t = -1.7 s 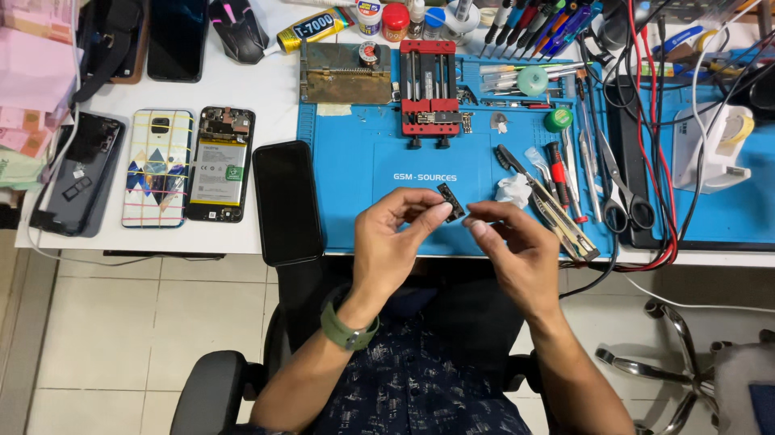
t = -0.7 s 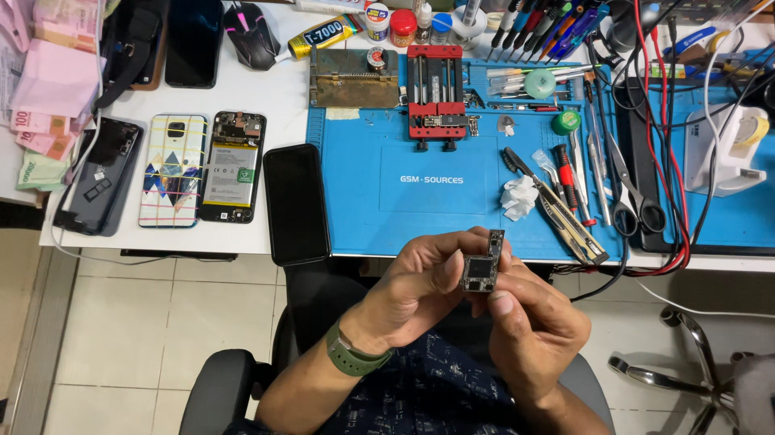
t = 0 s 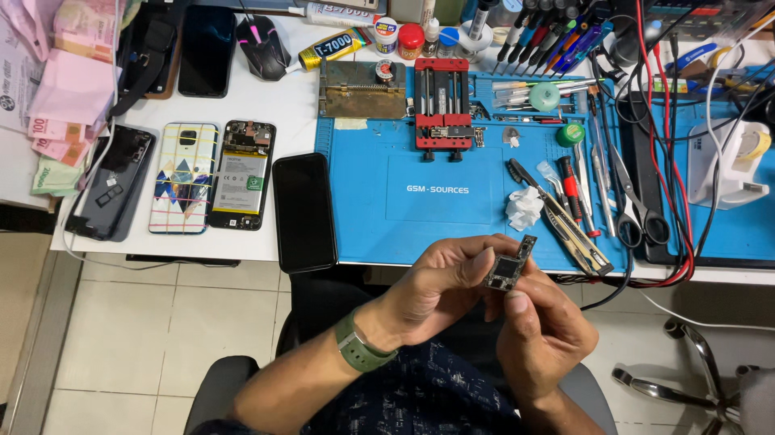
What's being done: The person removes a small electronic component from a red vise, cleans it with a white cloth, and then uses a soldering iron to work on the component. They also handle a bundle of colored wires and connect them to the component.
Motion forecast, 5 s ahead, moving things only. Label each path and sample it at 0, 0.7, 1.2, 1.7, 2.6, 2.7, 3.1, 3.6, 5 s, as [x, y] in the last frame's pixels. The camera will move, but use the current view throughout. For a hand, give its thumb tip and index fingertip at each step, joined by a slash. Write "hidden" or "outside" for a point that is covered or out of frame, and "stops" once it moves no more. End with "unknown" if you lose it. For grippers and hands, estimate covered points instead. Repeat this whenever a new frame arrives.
small L-shaped circuit board: [509, 266] [474, 256] [434, 206] stops
left hand: [490, 265]/[526, 264] [456, 256]/[493, 257] [433, 208]/[426, 218] [418, 209]/[413, 224] [424, 214]/[415, 224] [424, 215]/[415, 225] [426, 214]/[417, 223] [418, 213]/[410, 221] [382, 135]/[382, 137]
right hand: [520, 306]/[521, 292] [485, 285]/[475, 290] [467, 223]/[464, 228] [594, 129]/[588, 142] [760, 175]/[757, 182] [759, 176]/[755, 183] [773, 214]/[770, 212] [736, 218]/[737, 216] [556, 208]/[567, 205]

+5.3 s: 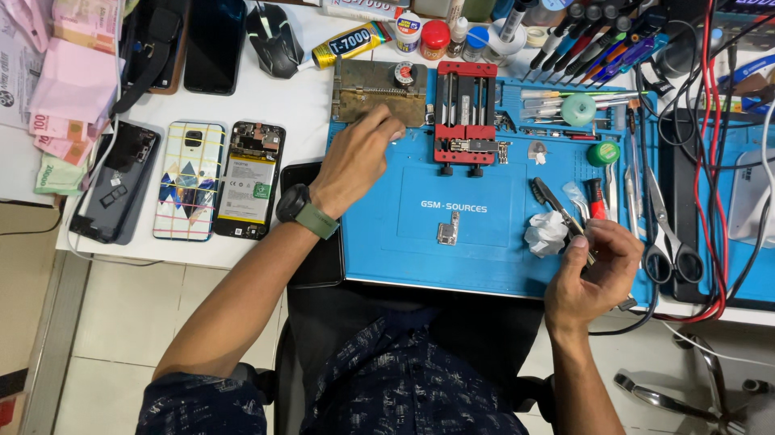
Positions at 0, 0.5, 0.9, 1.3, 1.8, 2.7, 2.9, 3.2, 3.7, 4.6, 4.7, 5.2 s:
left hand: [378, 145]/[400, 142] [375, 149]/[399, 141] [407, 160]/[407, 157] [397, 142]/[400, 148] [386, 141]/[404, 137] [411, 141]/[408, 142] [411, 142]/[409, 142] [395, 140]/[404, 143] [387, 147]/[412, 148] [403, 138]/[417, 131] [420, 155]/[430, 154] [406, 178]/[405, 177]
right hand: [586, 244]/[599, 240] [588, 245]/[597, 239] [588, 244]/[599, 239] [588, 244]/[601, 239] [588, 244]/[600, 239] [587, 241]/[598, 237] [586, 240]/[598, 236] [586, 239]/[598, 235] [585, 241]/[597, 235] [552, 228]/[555, 219] [502, 228]/[499, 219] [425, 182]/[424, 181]

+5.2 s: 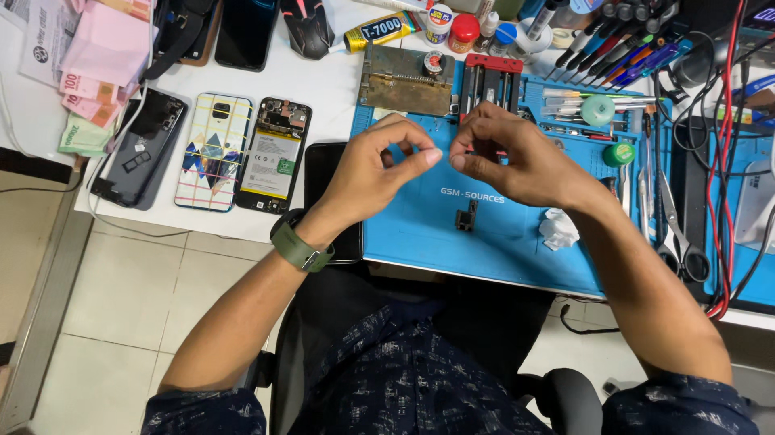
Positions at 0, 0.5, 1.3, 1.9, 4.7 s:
strip of clear tape: [446, 157] [429, 122] hidden hidden hidden
left hand: [439, 160]/[437, 160] [417, 129]/[411, 134] [420, 132]/[416, 127] [412, 131]/[415, 120] [410, 165]/[443, 143]
right hand: [456, 166]/[454, 166] [444, 131]/[442, 109] [453, 129]/[445, 117] [454, 125]/[447, 119] [772, 259]/[770, 261]

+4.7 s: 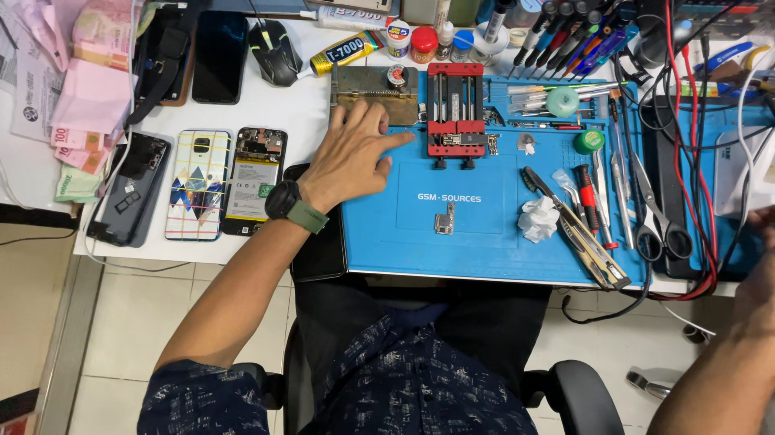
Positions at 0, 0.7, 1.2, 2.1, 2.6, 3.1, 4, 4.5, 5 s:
strip of clear tape: hidden outside [633, 186] [395, 134] [394, 127] hidden hidden hidden hidden
left hand: [385, 167]/[414, 142] [343, 156]/[350, 118] [346, 176]/[350, 150] [385, 140]/[381, 146] [389, 140]/[382, 143] [391, 143]/[383, 143] [416, 172]/[410, 137] [406, 169]/[398, 148] [403, 167]/[396, 150]
right hand: [760, 219]/[758, 221] outside [762, 233]/[766, 244] [416, 138]/[407, 139] [414, 135]/[409, 123] [415, 140]/[410, 122] [440, 160]/[406, 124] [441, 157]/[401, 124] [450, 156]/[401, 129]

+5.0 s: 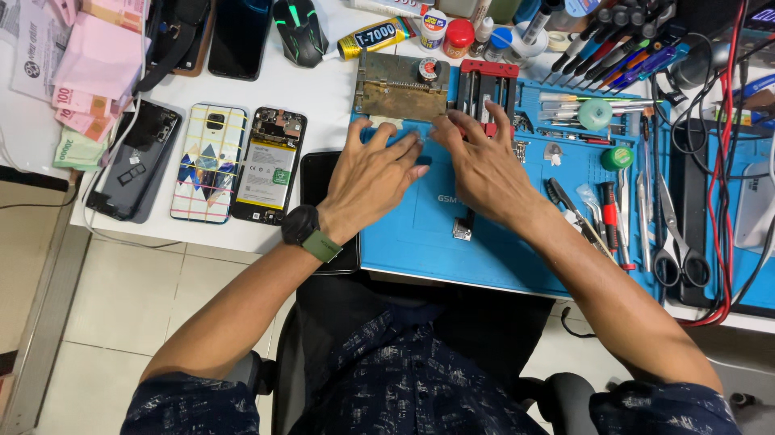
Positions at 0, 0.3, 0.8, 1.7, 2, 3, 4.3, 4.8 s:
small L-shaped circuit board: [463, 227] [463, 227] [463, 227] [463, 227] [463, 227] [463, 227] [462, 223] [415, 183]
crumpled white tissue: [553, 235] [553, 235] [553, 235] [553, 235] [553, 235] [572, 220] [566, 210] [580, 199]
beige metal utility knife: [596, 238] [596, 238] [596, 238] [596, 238] [596, 238] hidden [641, 238] [637, 265]
black-handled brush: [569, 208] [569, 208] [569, 208] [569, 208] [569, 208] [579, 216] [603, 184] [613, 237]
left hand: [430, 172]/[422, 151] [413, 147]/[414, 141] [424, 130]/[415, 138] [541, 144]/[532, 135] [542, 137]/[534, 133] [579, 280]/[590, 239] [468, 247]/[464, 226] [411, 195]/[418, 182]
right hand: [478, 164]/[432, 132] [473, 162]/[436, 124] [577, 234]/[579, 191] [619, 310]/[631, 282] [617, 311]/[627, 284] [626, 240]/[629, 235] [563, 244]/[567, 224] [694, 367]/[688, 354]

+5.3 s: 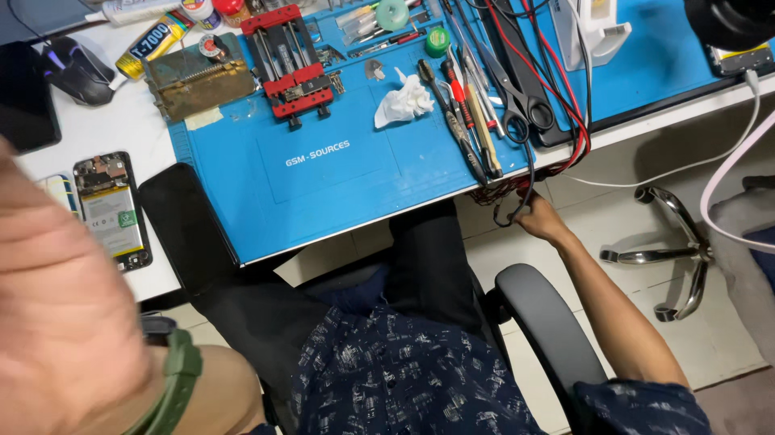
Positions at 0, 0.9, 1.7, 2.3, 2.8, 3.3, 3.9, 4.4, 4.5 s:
small L-shaped circuit board: [227, 166] [366, 185] [437, 247] [417, 246] [412, 248] [414, 252] [442, 266] [412, 257] [403, 258]
bundle of red and black wires with colored connectors: [527, 187] [629, 249] [527, 222] [531, 227] [532, 226] [532, 231] [521, 244] stops
left hand: outside/[30, 263] [374, 195]/[373, 194] [419, 246]/[450, 236] [426, 253]/[436, 246] [422, 255]/[432, 250] [429, 260]/[435, 251] [449, 271]/[461, 270] [439, 267]/[438, 258] [437, 270]/[426, 252]
right hand: [508, 224]/[512, 194] [635, 249]/[627, 273] [566, 171]/[544, 191] [574, 170]/[561, 192] [572, 170]/[561, 194] [568, 173]/[557, 201] [563, 194]/[560, 239] [562, 179]/[559, 220] [562, 176]/[558, 213]

